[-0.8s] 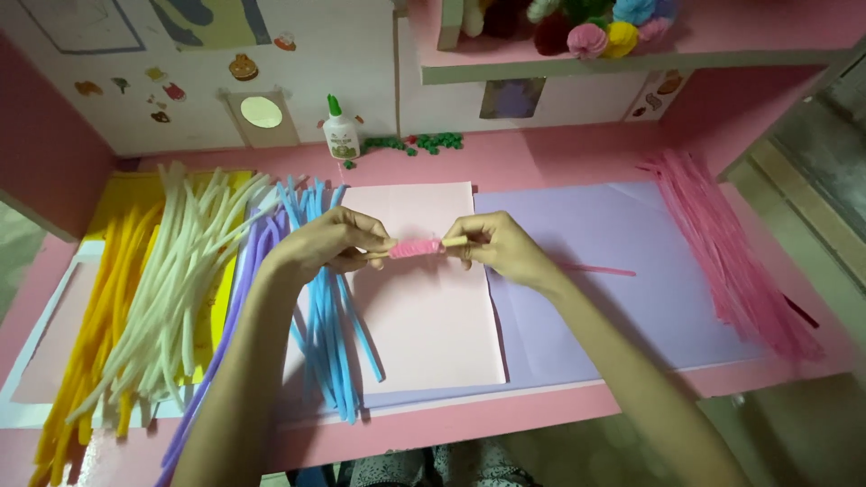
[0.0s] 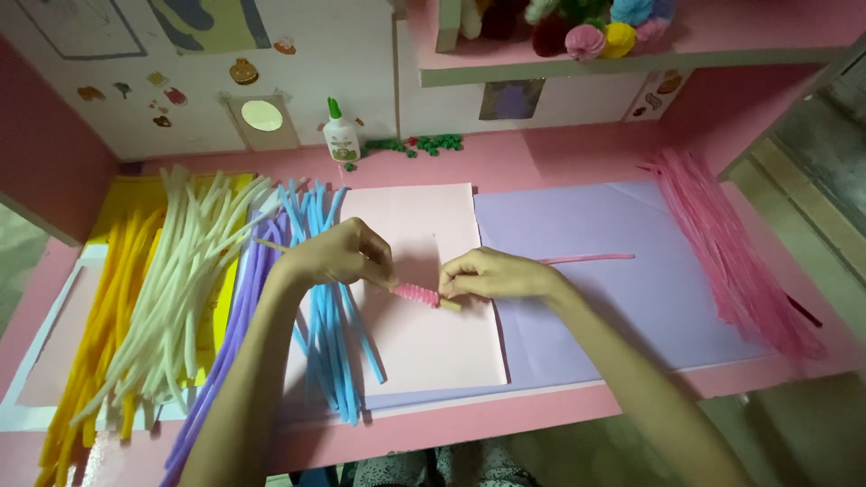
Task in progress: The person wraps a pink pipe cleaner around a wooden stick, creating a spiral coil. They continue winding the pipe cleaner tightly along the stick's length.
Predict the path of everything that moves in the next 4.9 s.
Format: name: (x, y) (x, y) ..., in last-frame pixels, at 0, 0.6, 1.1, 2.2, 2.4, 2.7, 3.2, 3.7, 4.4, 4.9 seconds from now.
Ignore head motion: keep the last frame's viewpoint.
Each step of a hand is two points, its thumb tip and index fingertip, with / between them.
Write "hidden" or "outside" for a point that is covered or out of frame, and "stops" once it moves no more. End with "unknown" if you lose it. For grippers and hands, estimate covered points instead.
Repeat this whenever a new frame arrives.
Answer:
pink pipe cleaner: (418, 294) (418, 279) (421, 277) (435, 246) (435, 246) (433, 223) (437, 206) (433, 214) (433, 224) (423, 245)
thin wooden stick: (360, 275) (349, 261) (352, 259) (360, 244) (362, 243) (360, 237) (376, 236) (377, 240) (381, 247) (375, 250)
left hand: (394, 283)/(400, 281) (388, 267)/(393, 271) (391, 265)/(398, 270) (402, 248)/(404, 254) (401, 246)/(400, 253) (397, 231)/(397, 236) (411, 215)/(406, 218) (399, 223)/(403, 226) (397, 233)/(402, 240) (387, 242)/(388, 256)
right hand: (446, 293)/(453, 308) (437, 293)/(444, 282) (443, 285)/(447, 285) (462, 242)/(465, 243) (457, 240)/(460, 241) (463, 222)/(458, 219) (463, 212)/(464, 201) (459, 214)/(462, 208) (452, 219)/(453, 228) (448, 246)/(452, 252)

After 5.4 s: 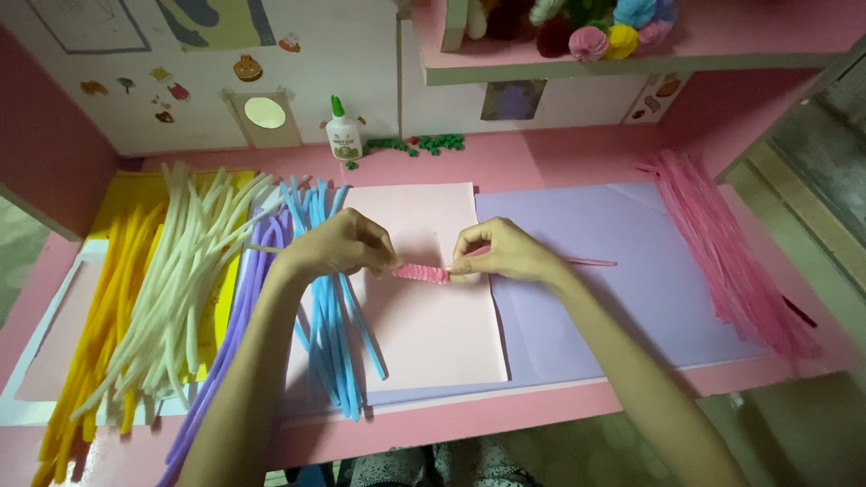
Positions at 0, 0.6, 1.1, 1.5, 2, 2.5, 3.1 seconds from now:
pink pipe cleaner: (422, 273) (429, 257) (430, 230) (432, 216) (434, 208) (435, 214) (424, 247)
thin wooden stick: (363, 264) (360, 252) (360, 241) (366, 237) (377, 238) (382, 240) (376, 249)
left hand: (388, 266)/(397, 267) (391, 252)/(397, 253) (393, 234)/(397, 234) (399, 225)/(399, 224) (398, 220)/(403, 222) (399, 224)/(403, 233) (390, 244)/(392, 252)
right hand: (449, 271)/(455, 269) (457, 247)/(456, 249) (466, 231)/(458, 229) (465, 222)/(457, 212) (465, 214)/(458, 202) (461, 212)/(458, 208) (460, 249)/(464, 256)

